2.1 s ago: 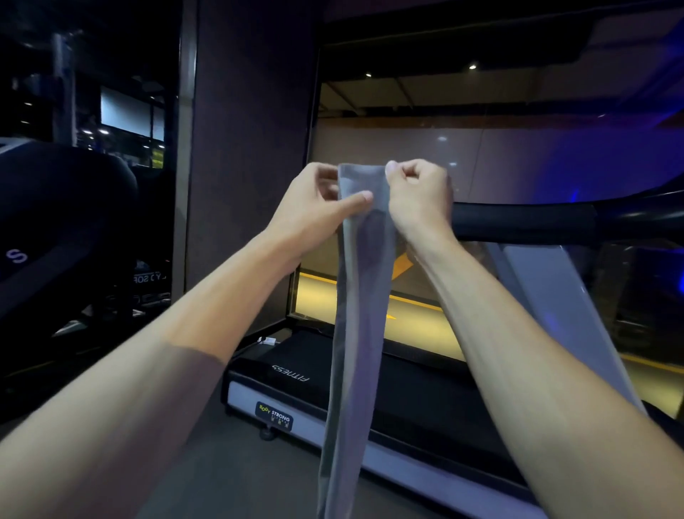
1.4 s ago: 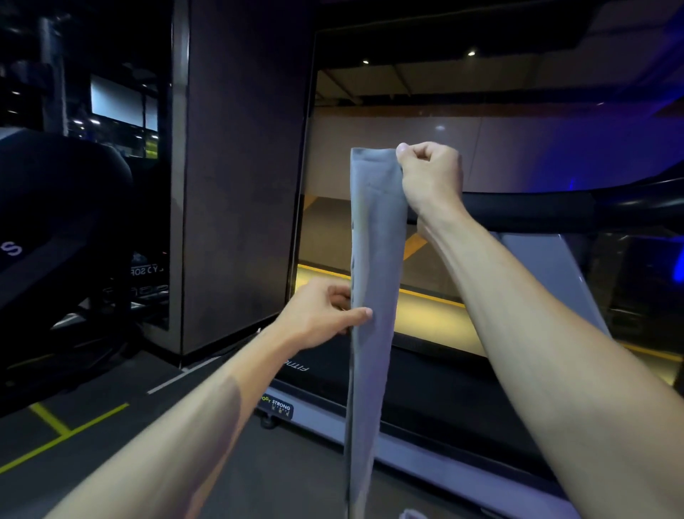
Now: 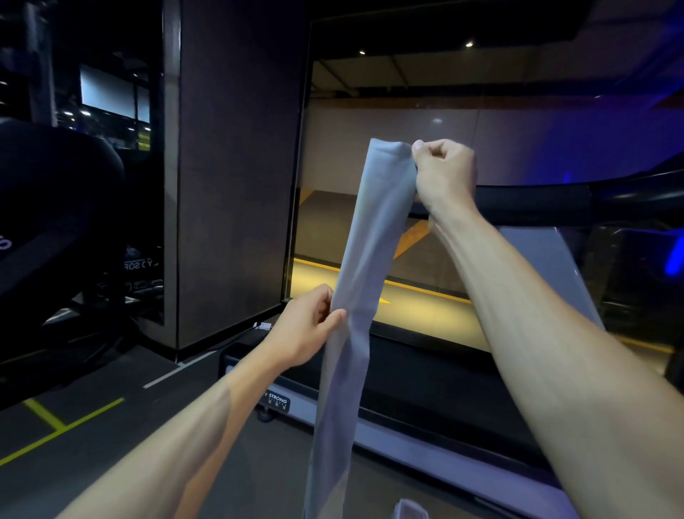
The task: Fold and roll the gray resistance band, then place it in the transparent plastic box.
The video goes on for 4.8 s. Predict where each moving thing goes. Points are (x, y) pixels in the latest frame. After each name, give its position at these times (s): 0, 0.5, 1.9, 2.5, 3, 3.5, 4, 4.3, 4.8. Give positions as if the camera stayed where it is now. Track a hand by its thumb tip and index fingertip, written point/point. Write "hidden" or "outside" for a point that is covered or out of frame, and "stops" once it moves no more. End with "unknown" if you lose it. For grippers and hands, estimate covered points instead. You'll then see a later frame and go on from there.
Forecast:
gray resistance band: (355, 319) (363, 321) (368, 320) (299, 423) (326, 369) (333, 379) (343, 382) (338, 374) (347, 327)
left hand: (345, 310)/(336, 315) (351, 327)/(356, 317) (351, 351)/(351, 351) (321, 307)/(328, 297) (314, 298)/(322, 278) (324, 302)/(333, 284) (335, 302)/(340, 287) (339, 304)/(341, 288) (329, 343)/(328, 328)
right hand: (418, 142)/(408, 158) (411, 142)/(406, 159) (417, 132)/(410, 151) (303, 380)/(313, 402) (356, 324)/(351, 333) (353, 310)/(349, 323) (365, 297)/(361, 308) (364, 292)/(358, 299) (364, 224)/(359, 229)

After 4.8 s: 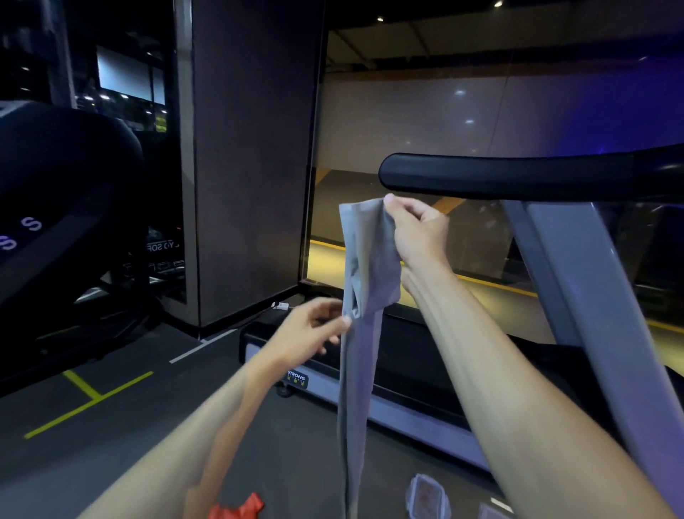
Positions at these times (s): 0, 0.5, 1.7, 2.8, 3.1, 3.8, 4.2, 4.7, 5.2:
gray resistance band: (367, 305) (377, 306) (377, 303) (332, 403) (347, 382) (356, 394) (362, 391) (354, 394) (358, 380)
left hand: (348, 321)/(346, 306) (363, 347)/(372, 357) (355, 347)/(355, 352) (332, 335)/(341, 312) (333, 321)/(341, 299) (345, 328)/(351, 309) (344, 328)/(354, 313) (343, 333)/(353, 315) (348, 330)/(354, 308)
right hand: (385, 197)/(380, 203) (401, 184)/(394, 186) (409, 183)/(403, 190) (343, 369)/(338, 377) (368, 340)/(364, 346) (366, 328)/(360, 331) (368, 316)/(362, 320) (363, 321)/(357, 325) (374, 302)/(369, 307)

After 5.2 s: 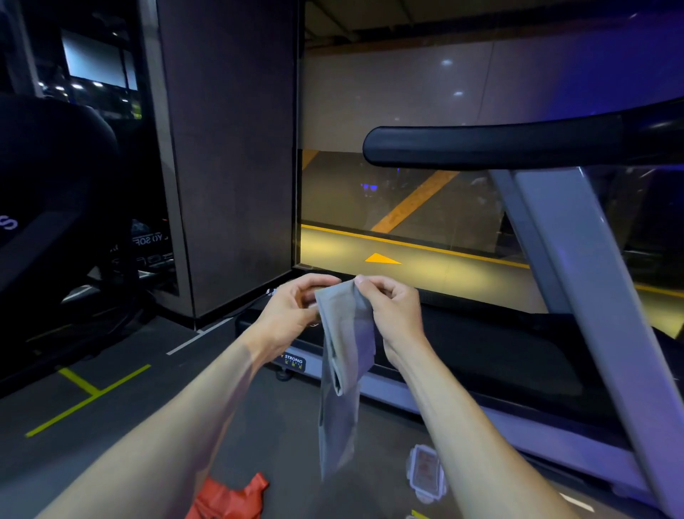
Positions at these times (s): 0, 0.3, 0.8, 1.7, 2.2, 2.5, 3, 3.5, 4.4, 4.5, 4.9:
gray resistance band: (345, 358) (348, 344) (358, 294) (350, 399) (352, 371) (354, 358) (347, 360) (341, 354) (338, 394) (336, 397) (321, 421)
left hand: (334, 310)/(338, 287) (320, 294)/(327, 276) (346, 336)/(346, 337) (330, 316)/(333, 293) (338, 316)/(340, 294) (345, 317)/(347, 298) (343, 321)/(346, 301) (310, 321)/(319, 307) (324, 428)/(322, 427) (319, 427)/(319, 424) (291, 439)/(296, 422)
right hand: (358, 280)/(353, 285) (364, 252)/(361, 259) (370, 198)/(368, 206) (356, 344)/(351, 350) (369, 316)/(364, 318) (373, 313)/(368, 313) (364, 313)/(360, 309) (348, 315)/(345, 315) (342, 364)/(342, 365) (340, 370)/(339, 371) (328, 431)/(327, 428)

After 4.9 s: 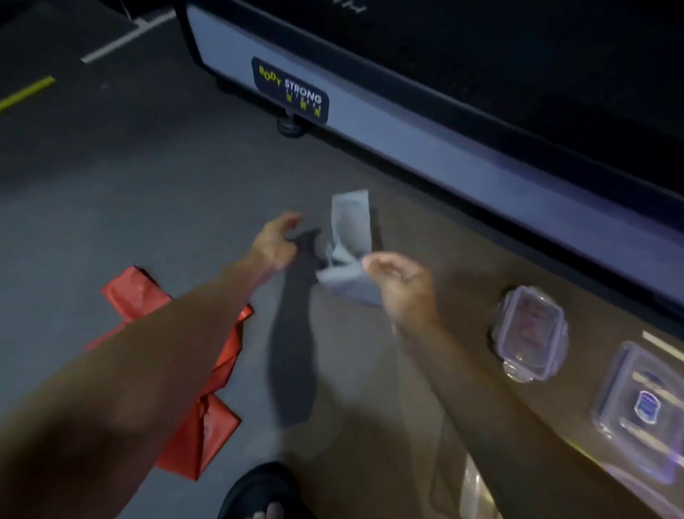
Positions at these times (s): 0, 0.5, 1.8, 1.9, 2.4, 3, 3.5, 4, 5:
gray resistance band: (349, 248) (354, 335) (359, 313) (360, 313) (362, 315) (372, 320) (387, 348) (381, 355) (364, 396)
left hand: (290, 253)/(302, 222) (337, 308)/(354, 308) (348, 283)/(351, 275) (349, 277)/(351, 275) (351, 282)/(350, 282) (366, 298)/(366, 292) (377, 346)/(385, 339) (384, 393)/(389, 379) (366, 466)/(367, 460)
right hand: (363, 267)/(361, 268) (360, 328)/(359, 332) (367, 267)/(367, 272) (366, 268)/(368, 274) (367, 272)/(370, 276) (403, 283)/(401, 288) (422, 341)/(415, 349) (428, 379)/(423, 384) (387, 485)/(386, 460)

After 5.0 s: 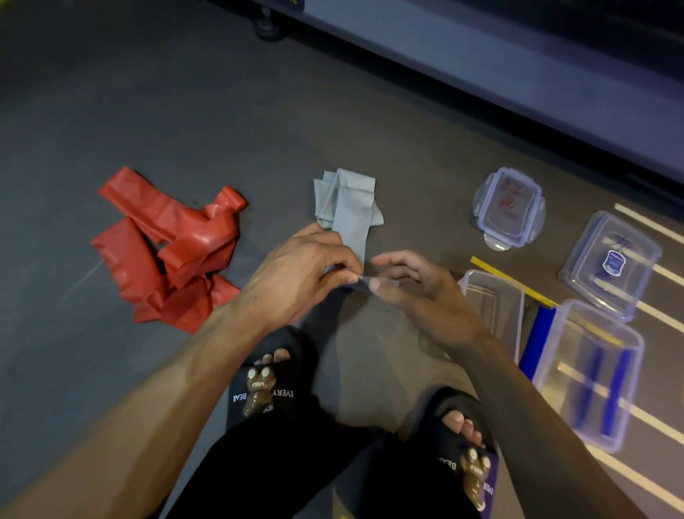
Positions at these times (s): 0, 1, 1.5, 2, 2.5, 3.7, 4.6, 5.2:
gray resistance band: (349, 214) (349, 214) (350, 213) (353, 215) (354, 214) (355, 203) (375, 174) outside
left hand: (355, 274)/(356, 272) (352, 282)/(362, 272) (357, 289)/(363, 274) (361, 289)/(366, 282) (362, 283)/(362, 283) (372, 254)/(369, 258) (390, 192)/(393, 180) unknown
right hand: (374, 285)/(372, 268) (372, 292)/(374, 292) (373, 287)/(371, 293) (385, 290)/(373, 291) (373, 291)/(378, 295) (382, 264)/(386, 268) (405, 178)/(405, 191) unknown

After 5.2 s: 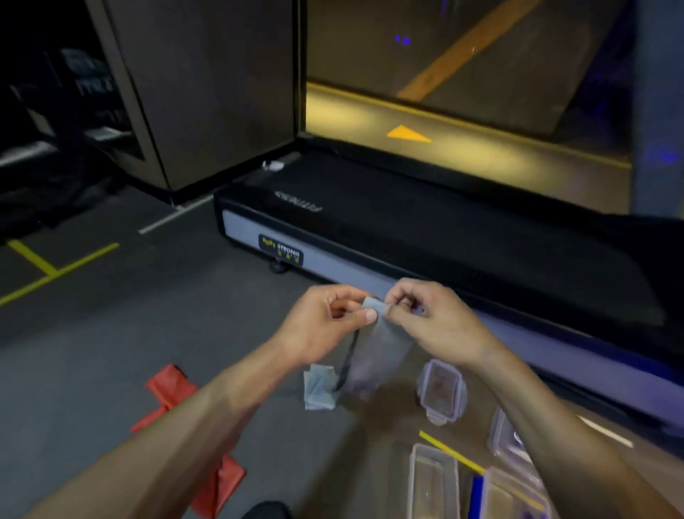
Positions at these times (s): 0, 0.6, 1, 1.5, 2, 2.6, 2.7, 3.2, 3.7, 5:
gray resistance band: (369, 358) (365, 411) (366, 418) (377, 411) (380, 411) (373, 408) (374, 407) (373, 409) (371, 413) (376, 414)
left hand: (371, 320)/(375, 309) (384, 336)/(385, 350) (381, 334)/(391, 366) (388, 327)/(393, 339) (381, 331)/(394, 335) (379, 329)/(390, 330) (378, 327)/(387, 329) (385, 344)/(390, 321) (387, 348)/(391, 340) (383, 349)/(400, 329)
right hand: (388, 312)/(390, 317) (402, 314)/(410, 317) (410, 323)/(412, 332) (416, 325)/(412, 341) (414, 338)/(414, 343) (406, 338)/(390, 340) (400, 339)/(392, 341) (406, 341)/(400, 349) (402, 341)/(386, 335) (405, 331)/(393, 349)

